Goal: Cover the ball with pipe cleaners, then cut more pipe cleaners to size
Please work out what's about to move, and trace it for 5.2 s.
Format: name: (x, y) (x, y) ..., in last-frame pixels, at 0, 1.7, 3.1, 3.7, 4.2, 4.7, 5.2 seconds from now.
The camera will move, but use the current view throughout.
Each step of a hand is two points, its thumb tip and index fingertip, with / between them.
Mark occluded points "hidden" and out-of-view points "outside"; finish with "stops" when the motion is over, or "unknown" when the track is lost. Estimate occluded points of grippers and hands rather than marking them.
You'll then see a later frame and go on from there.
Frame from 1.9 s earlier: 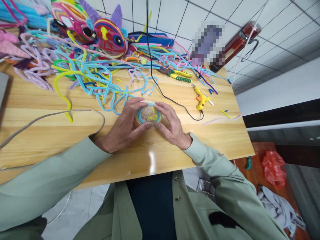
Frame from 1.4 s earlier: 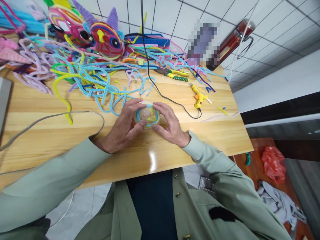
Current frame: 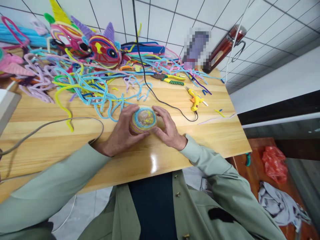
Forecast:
left hand: (149, 133)/(140, 108) (129, 121)/(138, 108) (150, 136)/(140, 107) (145, 135)/(143, 112) (132, 120)/(138, 107) (152, 143)/(142, 109) (150, 141)/(144, 112)
right hand: (151, 130)/(152, 108) (157, 125)/(151, 108) (155, 125)/(152, 106) (151, 135)/(150, 110) (148, 138)/(149, 110) (154, 134)/(155, 109) (157, 133)/(153, 112)

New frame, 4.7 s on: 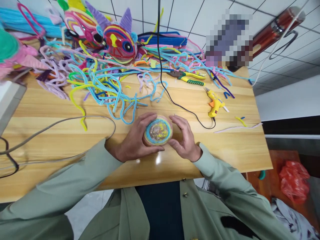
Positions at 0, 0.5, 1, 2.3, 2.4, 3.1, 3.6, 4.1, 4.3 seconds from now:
clear plastic ball wrapped in pastel pipe cleaners: (158, 131) (158, 133) (155, 133) (126, 138) (127, 140) (131, 129) (140, 127) (125, 127) (125, 127)
light blue pipe cleaner: hidden hidden hidden hidden hidden (108, 84) (96, 81) (133, 93) (112, 76)
left hand: (164, 152)/(157, 116) (162, 149)/(159, 120) (156, 146)/(153, 117) (104, 92)/(112, 95) (114, 101)/(120, 101) (109, 88)/(107, 89) (96, 73)/(85, 78) (158, 110)/(142, 114) (123, 70)/(124, 91)
right hand: (167, 144)/(171, 118) (170, 144)/(168, 120) (176, 129)/(171, 122) (137, 163)/(135, 128) (130, 163)/(121, 133) (132, 145)/(132, 116) (142, 144)/(145, 112) (146, 118)/(143, 105) (155, 118)/(151, 119)

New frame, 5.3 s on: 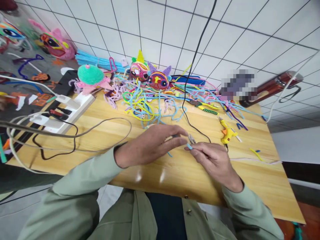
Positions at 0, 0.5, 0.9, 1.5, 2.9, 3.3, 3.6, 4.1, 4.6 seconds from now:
light blue pipe cleaner: (188, 145) (193, 140) (192, 136) (186, 150) (190, 145) (194, 144) (197, 143) (200, 142) (199, 143)
left hand: (188, 141)/(189, 143) (192, 141)/(189, 150) (194, 137)/(189, 143) (193, 139)/(192, 145) (200, 131)/(190, 138) (204, 140)/(195, 146) (204, 139)/(196, 145) (203, 141)/(199, 146) (205, 146)/(195, 149)
right hand: (190, 149)/(187, 152) (199, 132)/(205, 135) (210, 122)/(194, 126) (193, 125)/(189, 128) (193, 125)/(191, 131) (201, 122)/(198, 128) (208, 118)/(198, 125) (214, 115)/(203, 122) (204, 121)/(191, 125)

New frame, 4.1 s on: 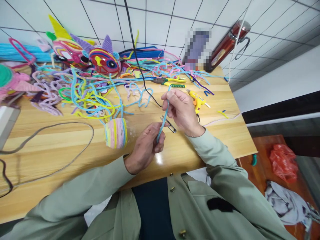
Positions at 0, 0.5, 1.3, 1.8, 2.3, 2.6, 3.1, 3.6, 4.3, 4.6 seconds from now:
light blue pipe cleaner: (163, 124) (163, 124) (163, 123) (161, 117) (167, 115) (162, 109) (155, 106) (157, 96) (161, 91) (158, 98)
left hand: (163, 122)/(166, 127) (168, 126)/(165, 131) (168, 126)/(167, 136) (162, 120)/(164, 131) (168, 127)/(170, 134) (166, 123)/(165, 131) (165, 123)/(164, 128) (167, 124)/(167, 133) (169, 130)/(171, 137) (168, 126)/(169, 131)
right hand: (167, 89)/(162, 101) (157, 100)/(151, 108) (160, 96)/(156, 111) (157, 98)/(150, 113) (162, 92)/(153, 105) (156, 100)/(150, 110) (154, 99)/(148, 106) (153, 97)/(154, 108) (157, 94)/(156, 103) (157, 94)/(154, 103)

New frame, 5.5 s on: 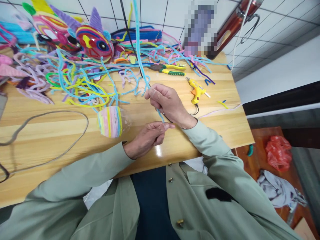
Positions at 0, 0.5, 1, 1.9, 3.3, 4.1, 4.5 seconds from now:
light blue pipe cleaner: (142, 72) (154, 69) (157, 70) (155, 78) (160, 90) (162, 99) (160, 99)
left hand: (171, 122)/(173, 130) (171, 122)/(172, 129) (168, 120)/(170, 120) (164, 114)/(166, 121) (163, 118)/(169, 121) (171, 122)/(166, 130) (168, 119)/(164, 126)
right hand: (147, 83)/(148, 97) (153, 77)/(152, 92) (154, 73)/(155, 87) (150, 79)/(152, 87) (155, 77)/(157, 85) (155, 75)/(155, 85) (157, 72)/(157, 82)

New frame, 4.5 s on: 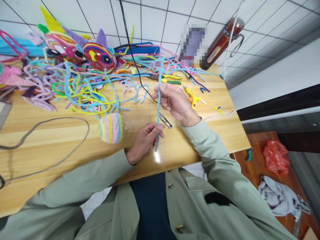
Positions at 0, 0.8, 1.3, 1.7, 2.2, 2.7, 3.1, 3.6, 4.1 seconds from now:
light blue pipe cleaner: (158, 107) (164, 102) (163, 105) (165, 101) (232, 98) (221, 105) (222, 95) stops
pale pink pipe cleaner: (218, 115) (218, 115) (218, 115) (218, 115) (218, 115) (218, 115) (211, 115) (225, 111) (222, 110)
left hand: (166, 125)/(163, 131) (169, 128)/(164, 135) (172, 133)/(166, 142) (173, 138)/(167, 146) (172, 145)/(169, 153) (172, 147)/(168, 154) stops
right hand: (156, 82)/(156, 91) (153, 88)/(152, 96) (153, 87)/(152, 93) (152, 87)/(150, 94) (221, 80)/(221, 85) (221, 105)/(217, 101) (214, 116)/(213, 116) (223, 95)/(223, 94) (221, 103)/(219, 101)

